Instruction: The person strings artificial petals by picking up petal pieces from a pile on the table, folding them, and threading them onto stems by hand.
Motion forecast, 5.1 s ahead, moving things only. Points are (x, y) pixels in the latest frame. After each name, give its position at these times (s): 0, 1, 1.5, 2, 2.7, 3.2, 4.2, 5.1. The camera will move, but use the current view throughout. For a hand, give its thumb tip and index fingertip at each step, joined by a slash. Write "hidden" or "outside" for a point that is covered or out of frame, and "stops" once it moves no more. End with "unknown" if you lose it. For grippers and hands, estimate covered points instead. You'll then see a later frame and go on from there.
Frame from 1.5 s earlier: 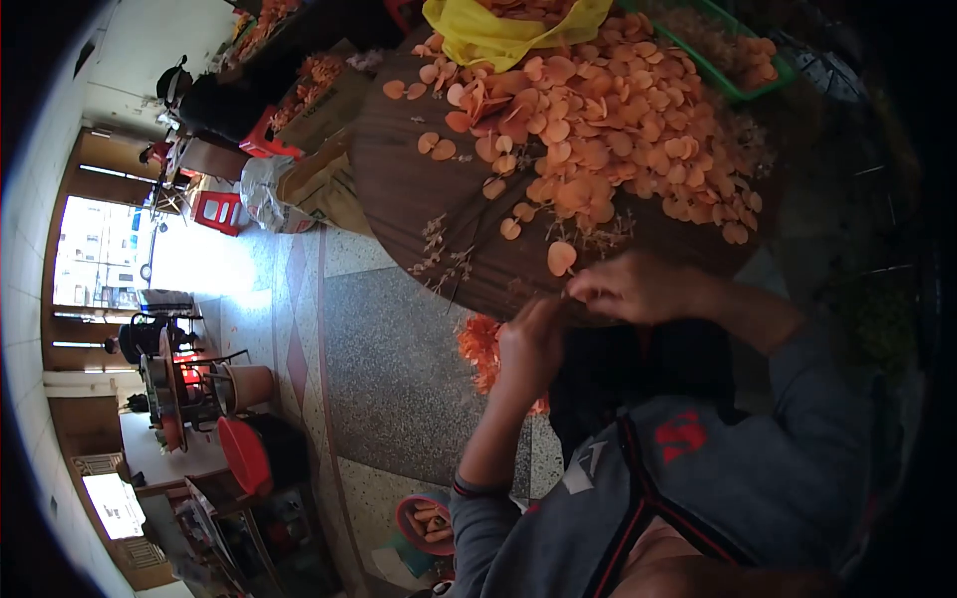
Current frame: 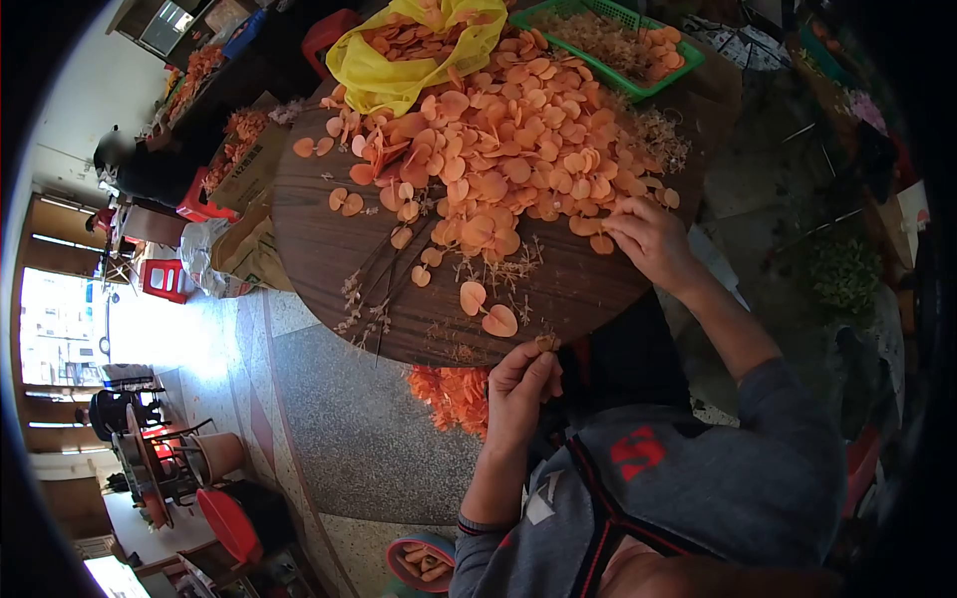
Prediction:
thin stem with beige sprig tip: (552, 345) (554, 328) (552, 317) (550, 304) (547, 318) (555, 318) (562, 317) (567, 327)
small orange petal pair: (594, 235) (562, 250) (566, 272) (571, 280) (554, 311) (556, 318) (560, 315) (565, 321)
left hand: (547, 355)/(556, 344) (552, 336)/(558, 326) (556, 312)/(540, 281) (551, 316)/(555, 301) (548, 326)/(551, 321) (549, 325)/(550, 326) (557, 329)/(555, 324) (576, 352)/(537, 310)
right hand: (616, 235)/(612, 226) (589, 252)/(570, 238) (584, 261)/(574, 252) (572, 292)/(559, 268) (568, 309)/(572, 295) (571, 314)/(582, 309) (576, 318)/(592, 316) (583, 320)/(586, 314)

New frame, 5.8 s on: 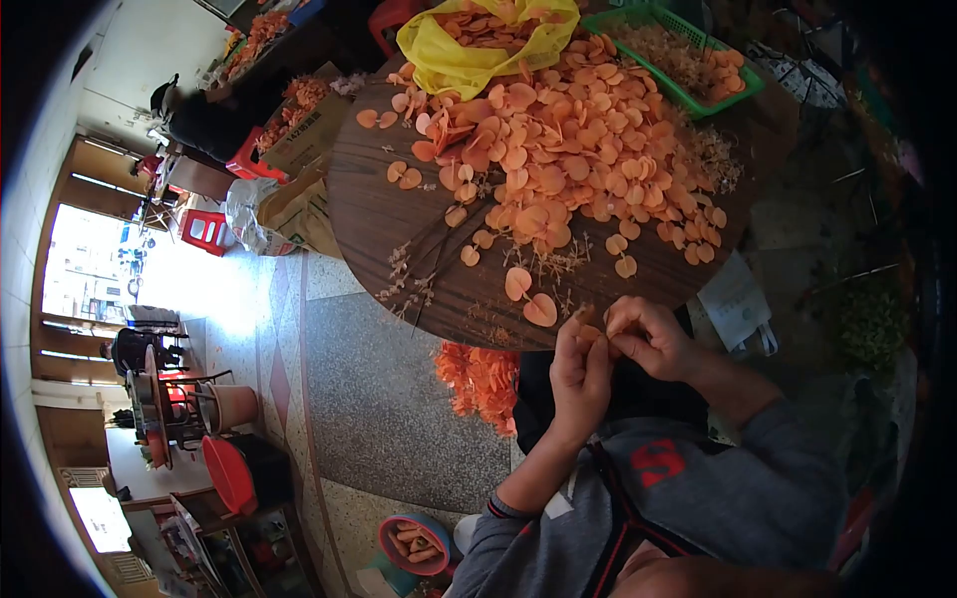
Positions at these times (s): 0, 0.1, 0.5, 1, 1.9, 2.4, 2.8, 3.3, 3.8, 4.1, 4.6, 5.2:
thin stem with beige sprig tip: (601, 332) (598, 324) (554, 322) (548, 288) (555, 274) (552, 279) (561, 288) (564, 292) (586, 325) (587, 337) (501, 364) (521, 330)
small orange petal pair: (598, 335) (601, 331) (559, 329) (552, 301) (563, 301) hidden hidden hidden hidden hidden hidden hidden
medium orange petal pair: hidden hidden hidden (572, 217) (565, 250) (553, 276) (561, 291) (564, 296) (585, 325) (580, 339) (502, 366) (520, 347)
large orange petal pair: (528, 296) (528, 296) (528, 296) (528, 296) (528, 296) (528, 296) (528, 296) (528, 296) (528, 296) (528, 296) (509, 294) (525, 326)
left hand: (602, 338)/(596, 316) (592, 336)/(591, 317) (554, 326)/(553, 329) (549, 296)/(524, 266) (552, 289)/(554, 271) (546, 290)/(548, 277) (552, 297)/(559, 288) (557, 296)/(562, 284) (578, 332)/(584, 330) (579, 341)/(585, 336) (498, 365)/(495, 353) (518, 339)/(511, 316)
right hand: (616, 341)/(613, 329) (611, 320)/(603, 308) (573, 172)/(566, 151) (578, 222)/(580, 217) (564, 259)/(552, 262) (571, 289)/(562, 276) (581, 302)/(578, 296) (583, 308)/(578, 302) (602, 328)/(599, 319) (602, 350)/(598, 340) (521, 307)/(521, 293) (537, 304)/(526, 308)

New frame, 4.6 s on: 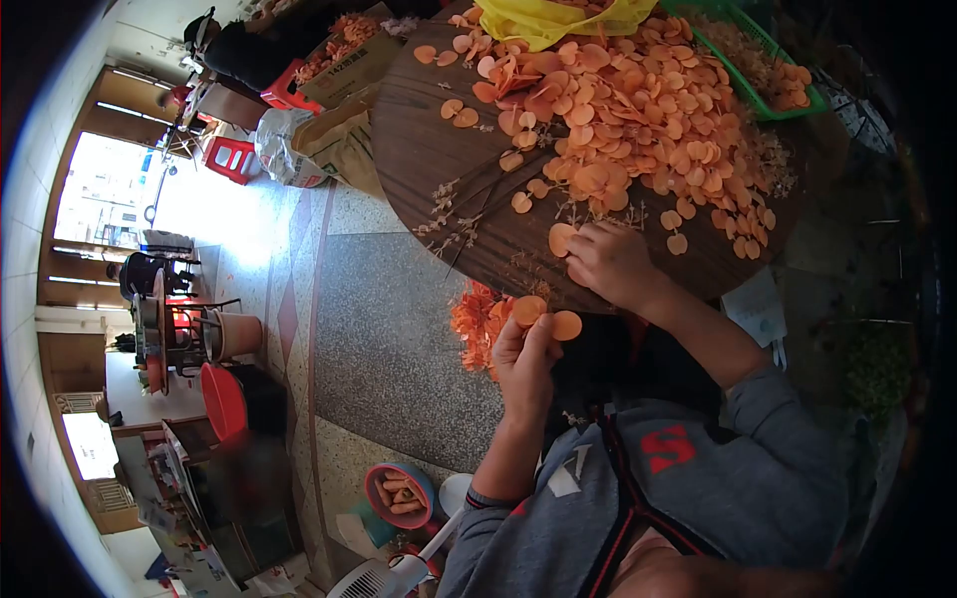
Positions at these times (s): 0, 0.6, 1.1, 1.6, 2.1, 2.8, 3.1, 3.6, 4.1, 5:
thin stem with beige sprig tip: (547, 317) (576, 283) (583, 275) (581, 277) (584, 282) (604, 269) (606, 274) (609, 273) (587, 306) (587, 267)
medium orange petal pair: (547, 318) (571, 301) (584, 296) (582, 298) hidden hidden hidden hidden hidden hidden
large orange petal pair: (567, 245) (583, 280) (588, 270) (585, 276) (585, 296) (607, 280) (612, 284) (617, 279) (589, 308) (576, 270)
left hand: (545, 317)/(542, 304) (572, 293)/(566, 268) (581, 286)/(576, 269) (575, 288)/(576, 277) (576, 292)/(580, 290) (596, 271)/(600, 257) (601, 283)/(608, 272) (605, 279)/(584, 254) (581, 303)/(571, 286) (589, 282)/(593, 288)
right hand: (572, 262)/(575, 248) (595, 260)/(583, 263) (600, 267)/(591, 258) (600, 276)/(591, 264) (599, 304)/(593, 285) (627, 284)/(615, 269) (623, 295)/(617, 275) (633, 284)/(624, 271) (611, 308)/(596, 300) (604, 281)/(595, 266)

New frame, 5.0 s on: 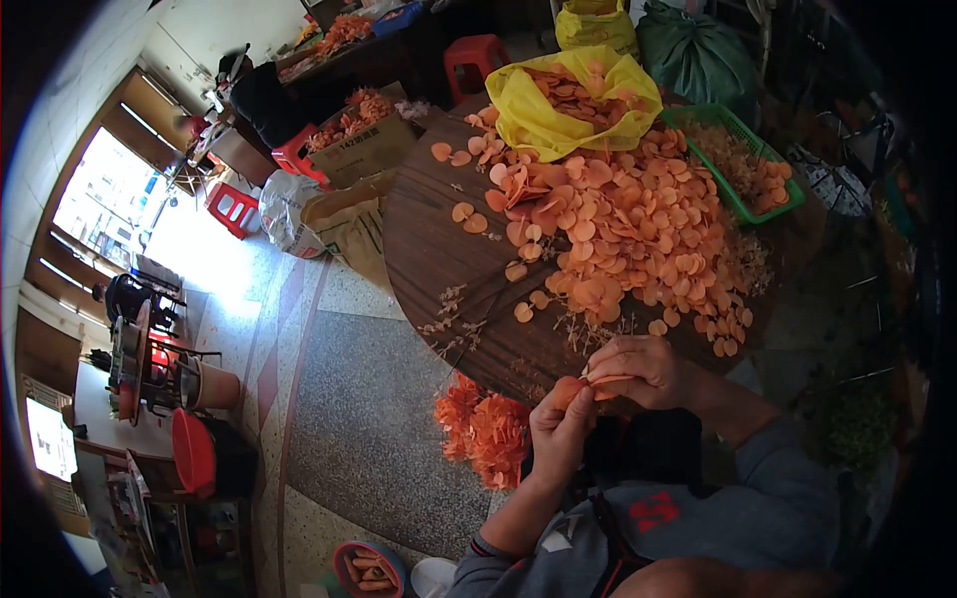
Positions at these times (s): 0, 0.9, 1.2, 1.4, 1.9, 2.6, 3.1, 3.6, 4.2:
thin stem with beige sprig tip: (586, 378) (560, 349) (558, 336) (583, 318) (601, 309) (610, 309) (602, 312) (623, 320) (639, 326)
large orange petal pair: (588, 389) (569, 359) (569, 351) (591, 330) (606, 327) (616, 325) (608, 327) (620, 333) (641, 338)
large orange petal pair: hidden (579, 168) (592, 183) (611, 221) (619, 303) (620, 281) (612, 295) (625, 306) (639, 309)
left hand: (587, 391)/(591, 395) (552, 354)/(556, 334) (556, 343)/(565, 334) (582, 324)/(582, 316) (598, 310)/(600, 309) (606, 310)/(606, 309) (596, 313)/(598, 315) (613, 326)/(616, 334) (628, 329)/(632, 327)
right hand: (602, 391)/(595, 379) (590, 172)/(588, 165) (602, 184)/(606, 180) (619, 211)/(619, 214) (621, 299)/(615, 301) (637, 284)/(623, 278) (638, 310)/(623, 295) (642, 341)/(638, 319) (672, 339)/(664, 319)

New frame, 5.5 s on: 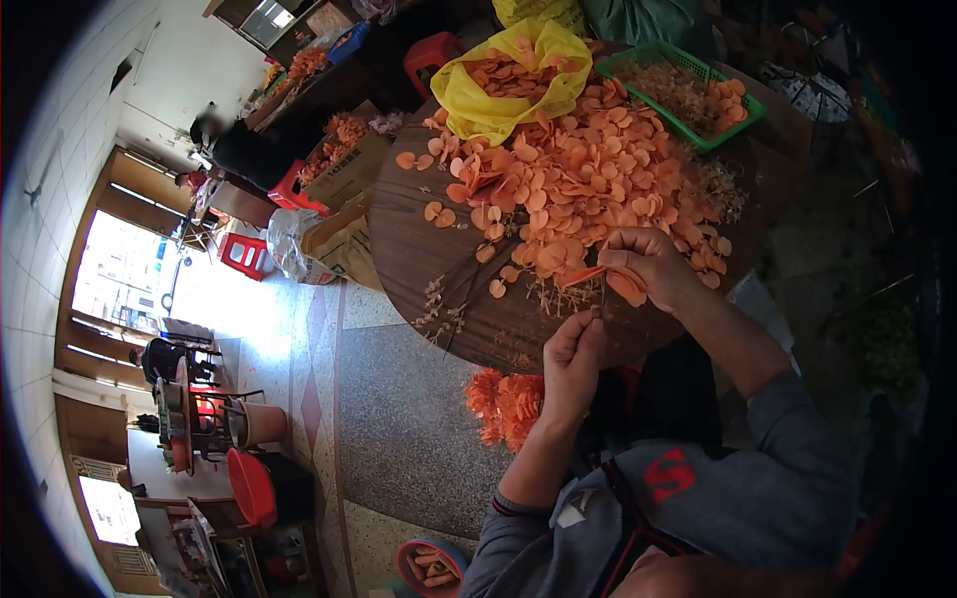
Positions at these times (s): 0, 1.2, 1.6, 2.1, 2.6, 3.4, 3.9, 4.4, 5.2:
thin stem with beige sprig tip: (603, 296) (585, 329) (608, 356) (612, 349) (612, 352) (597, 337) (603, 339) (616, 323) (600, 334)
small orange petal pair: (604, 272) hidden hidden (616, 349) (608, 347) (596, 343) (601, 345) (623, 365) (607, 377)
medium orange petal pair: (604, 271) hidden hidden (616, 348) (608, 345) (596, 342) (601, 342) (615, 330) (601, 339)
large orange petal pair: (609, 278) (596, 296) (610, 309) (616, 348) (607, 363) (597, 343) (603, 344) (615, 332) (602, 340)
large orange petal pair: (603, 271) (591, 285) (607, 305) (616, 345) (607, 358) (597, 340) (603, 340) (615, 328) (603, 337)
left hand: (598, 320)/(608, 313) (578, 291)/(576, 275) (588, 309)/(590, 303) (606, 357)/(606, 352) (600, 360)/(593, 339) (591, 362)/(582, 346) (596, 358)/(599, 347) (610, 371)/(613, 363) (592, 356)/(583, 345)
right hand: (604, 256)/(604, 263) (578, 262)/(583, 280) (584, 259)/(588, 281) (590, 255)/(595, 276) (592, 303)/(596, 318) (592, 290)/(593, 305) (595, 292)/(595, 306) (609, 278)/(607, 292) (597, 290)/(596, 303)

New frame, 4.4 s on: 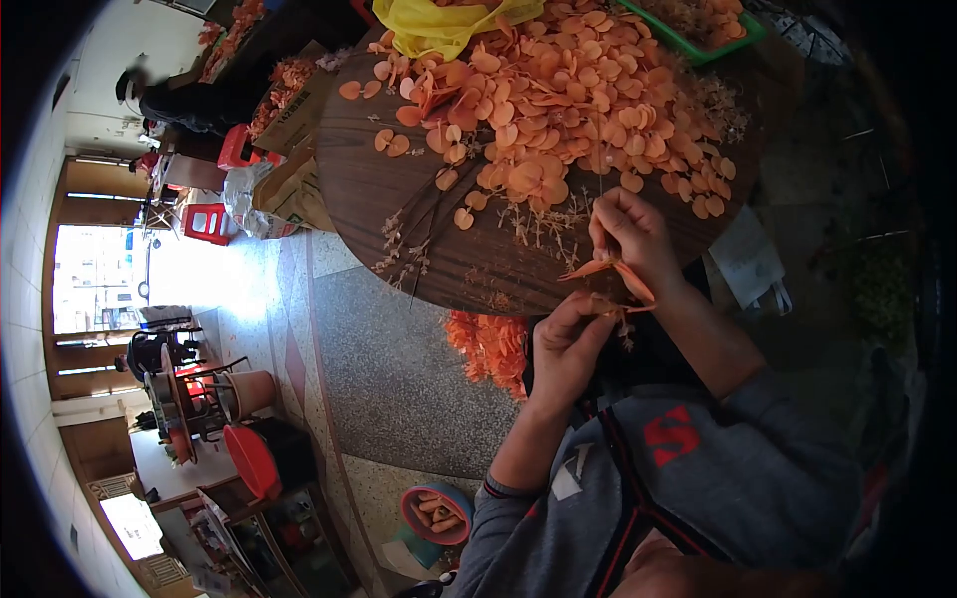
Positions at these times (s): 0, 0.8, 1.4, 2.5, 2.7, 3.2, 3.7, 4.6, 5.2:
thin stem with beige sprig tip: (613, 259) (593, 272) (599, 276) (601, 285) (603, 275) (604, 279) (602, 280) (602, 287) (574, 307)
small orange petal pair: (624, 309) (604, 323) (610, 330) (619, 334) (607, 327) (606, 333) (612, 339) (618, 340) (590, 351)
medium orange petal pair: (612, 266) (595, 278) (599, 283) (609, 313) (607, 307) (604, 313) (608, 316) (613, 318) (588, 334)
large orange petal pair: (612, 269) (596, 279) (602, 285) (603, 299) (603, 287) (604, 293) (603, 301) (608, 304) (584, 320)
large orange petal pair: (612, 265) (596, 274) (594, 276) (601, 294) (603, 283) (604, 287) (601, 290) (597, 293) (578, 313)
left hand: (608, 317)/(611, 307) (584, 299)/(573, 285) (593, 297)/(594, 288) (597, 323)/(600, 310) (570, 324)/(568, 308) (562, 318)/(552, 311) (596, 326)/(583, 309) (592, 309)/(599, 298) (565, 324)/(570, 305)
right hand: (601, 202)/(599, 220) (586, 216)/(585, 232) (595, 218)/(591, 235) (594, 228)/(589, 248) (600, 217)/(595, 234) (605, 223)/(598, 240) (600, 228)/(595, 246) (597, 234)/(593, 251) (562, 257)/(559, 269)

